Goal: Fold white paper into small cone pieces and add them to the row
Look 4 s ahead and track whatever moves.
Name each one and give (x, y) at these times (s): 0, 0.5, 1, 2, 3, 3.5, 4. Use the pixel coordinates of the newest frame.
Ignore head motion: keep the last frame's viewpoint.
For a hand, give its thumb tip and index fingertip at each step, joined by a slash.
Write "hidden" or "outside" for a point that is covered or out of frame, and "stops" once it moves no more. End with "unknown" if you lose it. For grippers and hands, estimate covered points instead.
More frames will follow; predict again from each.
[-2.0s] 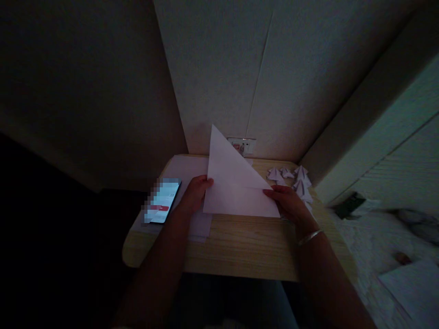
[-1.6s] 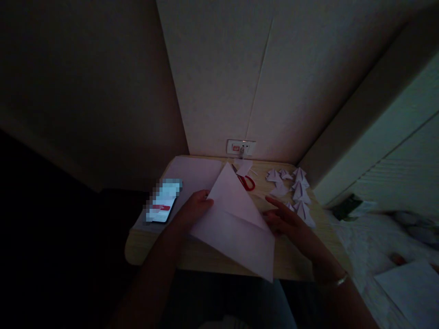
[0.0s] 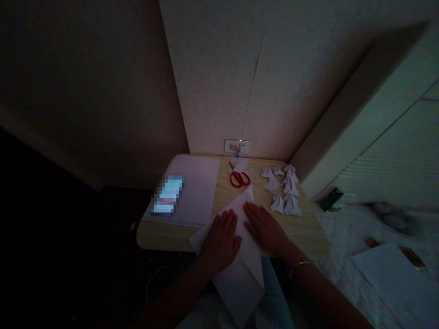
white paper sheet being folded: (241, 259) (241, 258) (241, 258) (244, 255) (247, 254) stops
left hand: (240, 238)/(238, 217) (241, 240)/(238, 218) (242, 241)/(244, 222) (241, 240)/(246, 222) (246, 246)/(249, 224) stops
right hand: (248, 224)/(243, 207) (248, 225)/(243, 208) (249, 225)/(243, 209) (248, 212)/(242, 199) (253, 206)/(250, 194) (253, 207)/(248, 194) (252, 192)/(256, 184)

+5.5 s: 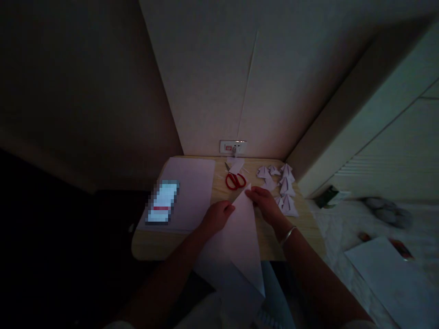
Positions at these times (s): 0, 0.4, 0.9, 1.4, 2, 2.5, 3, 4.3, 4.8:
white paper sheet being folded: (237, 251) (238, 252) (242, 250) (248, 254) (241, 238) (226, 221) (235, 218) (239, 224) (237, 221)
left hand: (234, 206)/(233, 213) (234, 210)/(233, 216) (236, 209)/(235, 215) (239, 193)/(237, 198) (230, 174)/(228, 179) (214, 160)/(212, 163) (222, 206)/(220, 197) (224, 214)/(224, 207) (223, 218)/(224, 207)
right hand: (246, 192)/(248, 195) (250, 188)/(249, 192) (251, 185)/(249, 189) (241, 192)/(240, 200) (245, 202)/(246, 211) (255, 221)/(259, 231) (263, 217)/(264, 227) (267, 213)/(262, 223) (261, 222)/(264, 229)

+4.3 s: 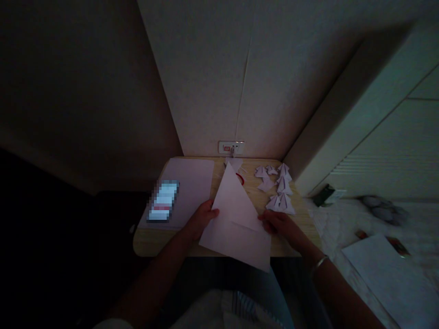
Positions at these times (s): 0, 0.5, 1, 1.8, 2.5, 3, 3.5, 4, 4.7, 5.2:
white paper sheet being folded: (237, 222) (236, 218) (231, 234) (233, 231) (232, 210) (231, 211) (221, 207) (223, 206) (227, 206) (235, 204)
left hand: (222, 212)/(222, 205) (221, 215)/(223, 205) (208, 218)/(212, 215) (210, 240)/(210, 235) (211, 221)/(205, 227) (210, 219)/(201, 220) (235, 219)/(237, 219) (218, 213)/(221, 210) (214, 225)/(214, 223) (228, 228)/(229, 222)
right hand: (264, 211)/(260, 221) (259, 219)/(261, 226) (269, 229)/(261, 226) (265, 249)/(258, 241) (260, 228)/(259, 232) (257, 226)/(262, 229) (248, 227)/(249, 224) (251, 228)/(253, 225) (265, 221)/(268, 217) (240, 226)/(236, 223)

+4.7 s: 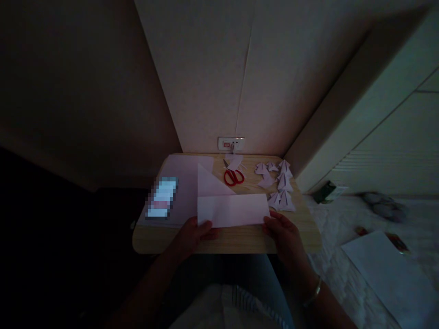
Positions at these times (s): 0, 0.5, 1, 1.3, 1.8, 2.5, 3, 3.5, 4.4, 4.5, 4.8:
white paper sheet being folded: (226, 203) (235, 201) (236, 204) (229, 205) (216, 196) (225, 213) (219, 223) (217, 222) (219, 216) stops
left hand: (214, 222)/(214, 221) (228, 225)/(229, 219) (228, 228)/(228, 228) (221, 229)/(220, 229) (212, 220)/(212, 219) (224, 240)/(223, 238) (235, 251)/(237, 254) (237, 244)/(238, 252) (243, 245)/(246, 223) (243, 244)/(246, 223) (239, 228)/(239, 211)
right hand: (265, 218)/(268, 214) (240, 223)/(236, 220) (251, 216)/(246, 221) (268, 212)/(266, 219) (286, 207)/(278, 207) (254, 210)/(254, 210) (245, 192)/(245, 195) (238, 187)/(238, 194) (234, 180)/(235, 185) (234, 181)/(235, 187) (236, 191)/(236, 197)

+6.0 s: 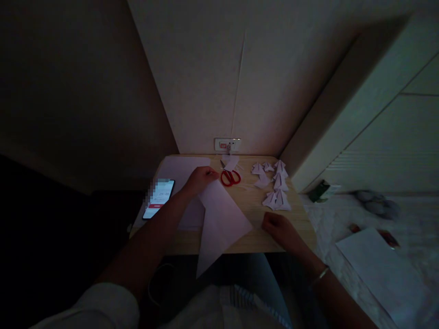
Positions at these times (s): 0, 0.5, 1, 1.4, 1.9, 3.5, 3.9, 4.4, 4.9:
white paper sheet being folded: (221, 220) (230, 226) (236, 229) (240, 227) (236, 220) (218, 223) (221, 226) stops
left hand: (220, 175)/(217, 177) (226, 190)/(229, 191) (225, 195)/(225, 198) (211, 191)/(210, 193) (205, 188)/(207, 187) unknown
right hand: (262, 223)/(265, 230) (239, 206)/(240, 210) (239, 204)/(241, 207) (244, 205)/(243, 209) (248, 204)/(248, 210) (250, 191)/(247, 188) (248, 190)/(249, 196) stops

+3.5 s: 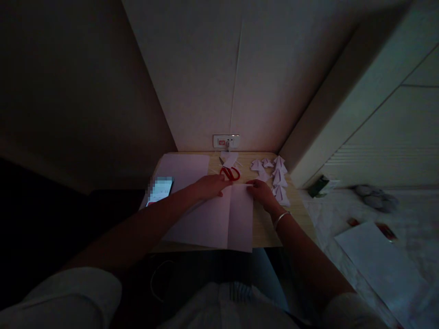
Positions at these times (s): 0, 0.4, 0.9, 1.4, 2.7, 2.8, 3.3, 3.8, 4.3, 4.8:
right hand: (249, 188)/(246, 185) (248, 187)/(249, 193) (248, 188)/(249, 193) (248, 189)/(248, 194) (249, 193)/(253, 185) (250, 193)/(254, 185) (250, 204)/(256, 186) (250, 206)/(259, 189) (252, 204)/(263, 188) (253, 204)/(263, 188)

